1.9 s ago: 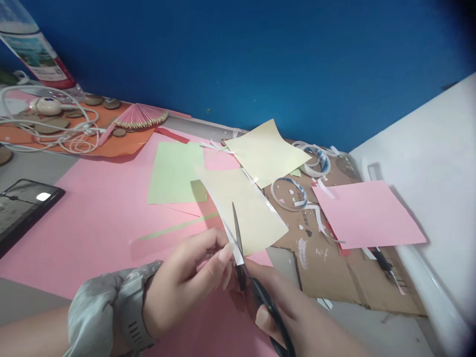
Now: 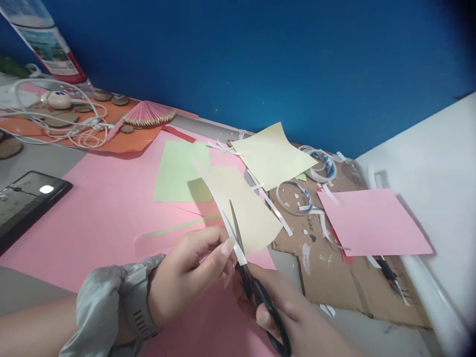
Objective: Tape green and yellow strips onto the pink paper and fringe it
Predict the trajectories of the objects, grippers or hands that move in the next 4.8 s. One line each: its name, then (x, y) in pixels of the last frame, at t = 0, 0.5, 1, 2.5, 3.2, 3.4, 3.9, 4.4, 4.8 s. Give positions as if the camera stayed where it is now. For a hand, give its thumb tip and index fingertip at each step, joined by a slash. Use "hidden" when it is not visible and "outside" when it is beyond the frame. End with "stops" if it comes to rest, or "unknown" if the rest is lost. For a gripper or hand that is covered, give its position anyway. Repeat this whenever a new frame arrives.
left hand: (233, 241)/(228, 272) (227, 235)/(223, 268) (225, 233)/(222, 263) (223, 229)/(221, 259) (224, 228)/(221, 258) (226, 228)/(224, 257) (224, 229)/(221, 261) (221, 229)/(219, 258) (215, 216)/(208, 244)
right hand: (243, 311)/(235, 304) (238, 311)/(244, 309) (242, 312)/(237, 311) (237, 296)/(254, 306) (238, 288)/(259, 308) (238, 287)/(254, 307) (239, 285)/(244, 305) (238, 285)/(242, 308) (236, 291)/(255, 308)

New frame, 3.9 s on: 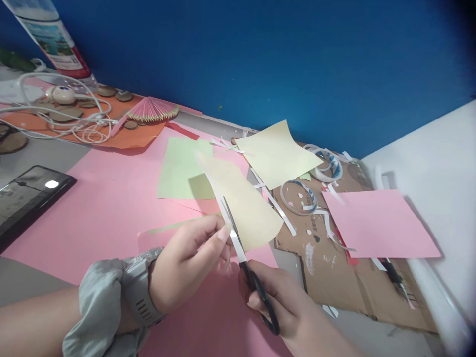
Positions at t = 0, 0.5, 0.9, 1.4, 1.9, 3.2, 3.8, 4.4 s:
left hand: (228, 227)/(224, 258) (225, 226)/(222, 255) (218, 214)/(211, 241) (216, 217)/(212, 242) (219, 215)/(216, 238) stops
right hand: (242, 283)/(246, 303) (241, 282)/(244, 306) (239, 289)/(258, 307) (241, 290)/(259, 308) (239, 286)/(258, 306) (241, 287)/(258, 307) (242, 287)/(253, 306) (239, 280)/(258, 305)

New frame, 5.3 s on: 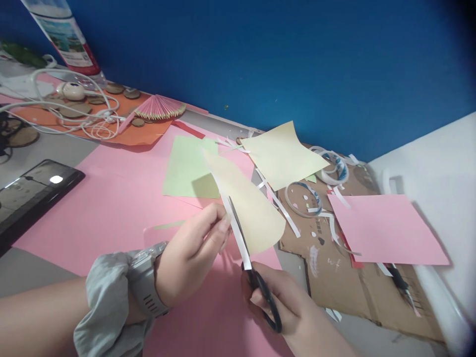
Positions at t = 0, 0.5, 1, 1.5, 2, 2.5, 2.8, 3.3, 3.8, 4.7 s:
pale yellow paper sheet with a taped edge: (245, 202) (245, 202) (244, 202) (240, 204) (242, 207) (243, 207) (244, 207) (244, 207) (243, 207) (249, 214)
left hand: (226, 218)/(220, 239) (227, 218)/(221, 239) (227, 218)/(222, 241) (216, 206)/(216, 228) (222, 211)/(221, 230) (220, 210)/(212, 234) (221, 211)/(214, 232) (221, 210)/(212, 233) (221, 210)/(215, 233) (215, 207)/(211, 230)
right hand: (244, 279)/(264, 304) (245, 281)/(264, 305) (244, 279)/(258, 305) (242, 292)/(258, 310) (242, 280)/(261, 311) (243, 282)/(259, 310) (241, 280)/(257, 309) (240, 279)/(249, 308) (242, 282)/(263, 304) (240, 290)/(257, 313)

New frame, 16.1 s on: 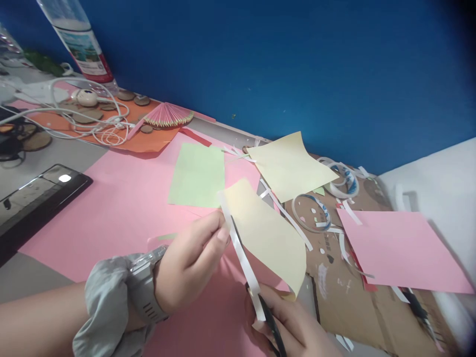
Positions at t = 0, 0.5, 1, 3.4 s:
left hand: (226, 224)/(217, 250) (218, 217)/(214, 242) (219, 220)/(214, 245) (225, 224)/(217, 250)

